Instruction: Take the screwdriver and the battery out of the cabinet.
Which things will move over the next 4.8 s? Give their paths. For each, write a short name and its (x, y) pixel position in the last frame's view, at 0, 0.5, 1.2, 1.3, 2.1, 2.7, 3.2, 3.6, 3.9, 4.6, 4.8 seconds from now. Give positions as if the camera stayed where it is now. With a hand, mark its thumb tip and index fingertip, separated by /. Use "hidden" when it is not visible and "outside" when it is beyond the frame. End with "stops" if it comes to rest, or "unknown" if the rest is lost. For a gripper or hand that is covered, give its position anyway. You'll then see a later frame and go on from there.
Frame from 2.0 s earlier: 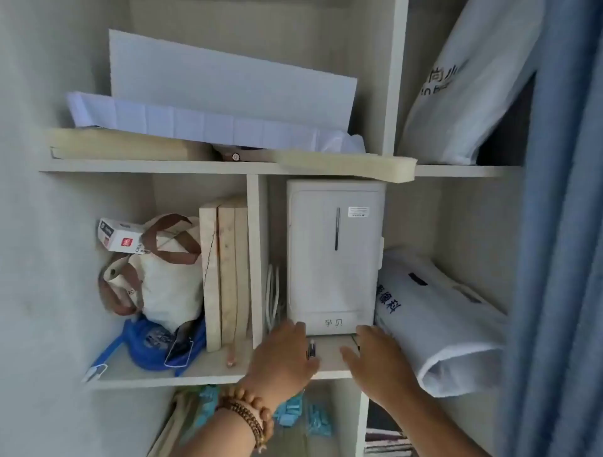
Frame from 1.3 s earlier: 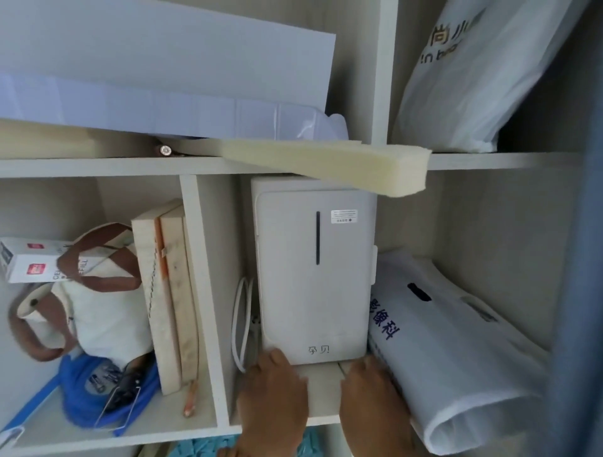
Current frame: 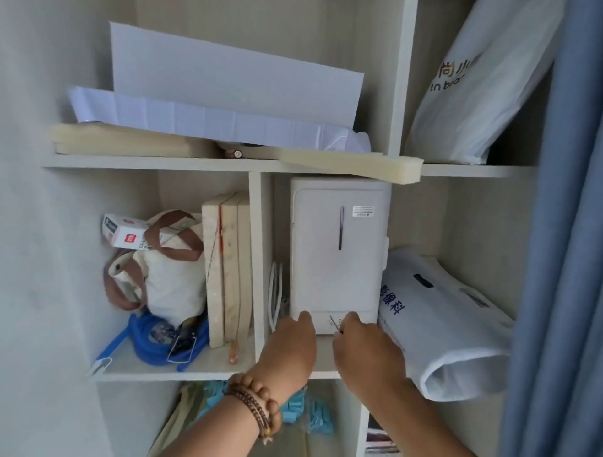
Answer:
small black-handled screwdriver: (338, 328) (176, 403) hidden hidden hidden hidden hidden hidden hidden hidden hidden
left hand: (297, 336)/(304, 320) outside unknown
right hand: (344, 324)/(343, 328) (183, 413)/(182, 414) unknown

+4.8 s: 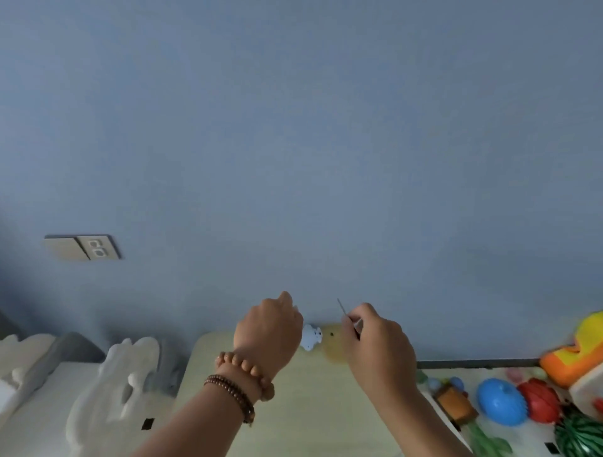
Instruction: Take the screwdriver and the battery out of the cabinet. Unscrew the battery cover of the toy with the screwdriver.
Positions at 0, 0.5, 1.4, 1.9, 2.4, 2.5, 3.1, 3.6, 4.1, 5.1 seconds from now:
small black-handled screwdriver: (351, 320) (343, 359) (337, 394) (335, 392) (335, 393) (335, 393) (336, 396) (337, 398) (337, 398) (344, 398)
white animal-shaped toy: (309, 337) (309, 337) (309, 337) (309, 337) (309, 337) (309, 337) (309, 337) (312, 337) (311, 345) (317, 425)
white curved battery cover: hidden hidden hidden hidden hidden hidden hidden hidden (310, 343) (317, 420)
left hand: (291, 302)/(286, 315) (306, 361)/(304, 363) (311, 382)/(302, 379) (313, 387)/(301, 385) (311, 390)/(300, 387) (311, 390)/(300, 387) (307, 363)/(293, 352) (317, 350)/(310, 327) (320, 361)/(310, 333) (331, 450)/(321, 405)
right hand: (345, 318)/(351, 328) (342, 372)/(344, 379) (333, 393)/(337, 393) (333, 398)/(340, 400) (331, 391)/(338, 393) (331, 391)/(338, 392) (332, 386)/(340, 379) (331, 407)/(342, 399) (333, 410)/(341, 398) (343, 397)/(342, 400)

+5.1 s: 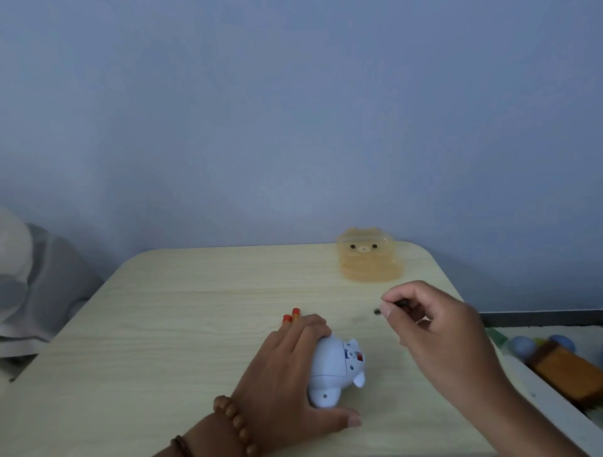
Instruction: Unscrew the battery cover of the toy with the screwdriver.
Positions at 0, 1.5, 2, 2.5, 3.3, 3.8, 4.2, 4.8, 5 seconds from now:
small black-handled screwdriver: (388, 307) (365, 341) (373, 333) (360, 333) (364, 334) (364, 337) stops
right hand: (388, 304)/(387, 307) (363, 326)/(366, 341) (374, 318)/(376, 334) (346, 324)/(335, 301) (366, 313)/(347, 302) (360, 316)/(346, 292) (367, 319)/(342, 296) (354, 317)/(345, 292) (356, 326)/(340, 301)

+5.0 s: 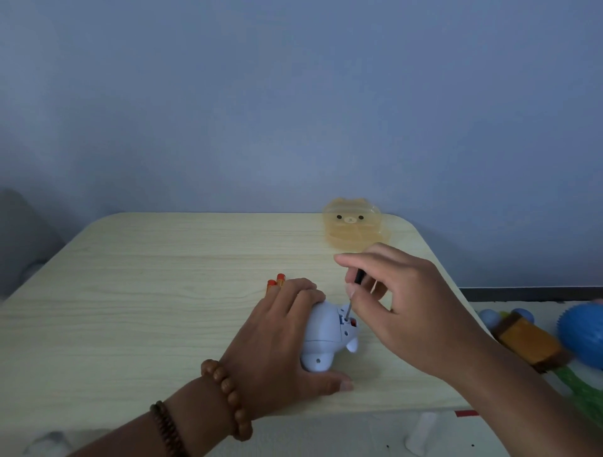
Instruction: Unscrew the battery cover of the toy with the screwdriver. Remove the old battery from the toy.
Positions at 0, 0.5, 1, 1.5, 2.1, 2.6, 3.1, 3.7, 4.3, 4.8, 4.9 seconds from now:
small black-handled screwdriver: (353, 294) (375, 266) (391, 317) (384, 304) hidden hidden hidden hidden hidden hidden hidden
white animal-shaped toy: (321, 335) (325, 333) (327, 329) (324, 327) (331, 317) (347, 311) (348, 311) (324, 330) (314, 323) stops
white curved battery cover: (323, 323) (325, 321) (328, 317) (326, 312) (335, 304) hidden hidden (322, 305) (211, 282) (208, 288) (210, 288)
left hand: (358, 386)/(327, 297) (361, 383)/(329, 297) (362, 381)/(331, 294) (360, 379)/(330, 291) (359, 315)/(335, 289) (361, 300)/(333, 290) (352, 295)/(333, 291) (338, 337)/(336, 280) (229, 301)/(216, 274) (224, 306)/(211, 272) (227, 305)/(212, 265)
right hand: (349, 283)/(332, 260) (370, 248)/(368, 239) (372, 303)/(387, 298) (352, 332)/(347, 273) (344, 348)/(328, 303) (341, 347)/(329, 311) (341, 345)/(335, 319) (337, 351)/(330, 307) (335, 356)/(329, 303) (336, 352)/(329, 299) (337, 351)/(330, 297)

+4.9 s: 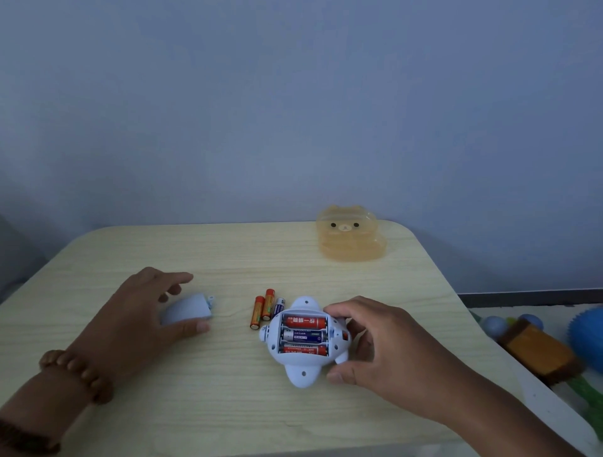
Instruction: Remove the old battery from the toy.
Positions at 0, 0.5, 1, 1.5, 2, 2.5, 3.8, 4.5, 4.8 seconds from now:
white animal-shaped toy: (304, 341) (315, 352) (315, 345) (317, 346) (306, 342) (305, 340) (297, 325) (293, 322) (293, 321)
red battery: (304, 322) (304, 322) (304, 322) (305, 319) (305, 315) (312, 315) (303, 280) (329, 228) (326, 238)
left hand: (209, 328)/(196, 283) (339, 311)/(324, 305) (328, 315)/(313, 304) (335, 308)/(326, 300) (326, 319)/(320, 303) (323, 321)/(329, 315) (305, 254)/(302, 260) (315, 365)/(316, 283) (311, 364)/(308, 282)
right hand: (328, 377)/(319, 317) (335, 359)/(312, 316) (326, 359)/(312, 305) (326, 364)/(317, 313) (318, 371)/(313, 309) (320, 370)/(317, 317) (298, 357)/(321, 250) (324, 249)/(329, 225) (321, 256)/(324, 231)

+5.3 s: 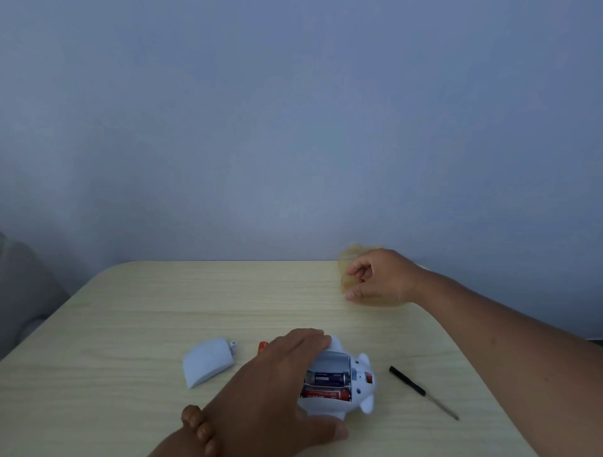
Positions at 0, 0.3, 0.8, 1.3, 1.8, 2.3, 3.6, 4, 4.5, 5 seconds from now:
white animal-shaped toy: (330, 380) (331, 386) (332, 389) (335, 392) (345, 396) (346, 398) (339, 391) (340, 389) (352, 388) (364, 394)
blue and silver battery: (328, 379) (328, 379) (331, 382) (335, 386) (338, 389) (368, 351) (357, 276) (361, 288) (368, 295) (368, 295)
left hand: (358, 437)/(355, 347) (365, 443)/(346, 344) (363, 440)/(359, 358) (366, 439)/(359, 361) (383, 444)/(366, 369) (392, 401)/(367, 316) (356, 453)/(352, 338) (361, 455)/(351, 341) (371, 405)/(346, 361) (383, 393)/(350, 367)
right hand: (345, 296)/(348, 274) (331, 356)/(328, 329) (314, 382)/(337, 352) (324, 377)/(340, 352) (328, 385)/(336, 385) (363, 332)/(354, 323) (358, 292)/(357, 276) (361, 291)/(364, 273) (366, 428)/(351, 351) (374, 423)/(355, 360)

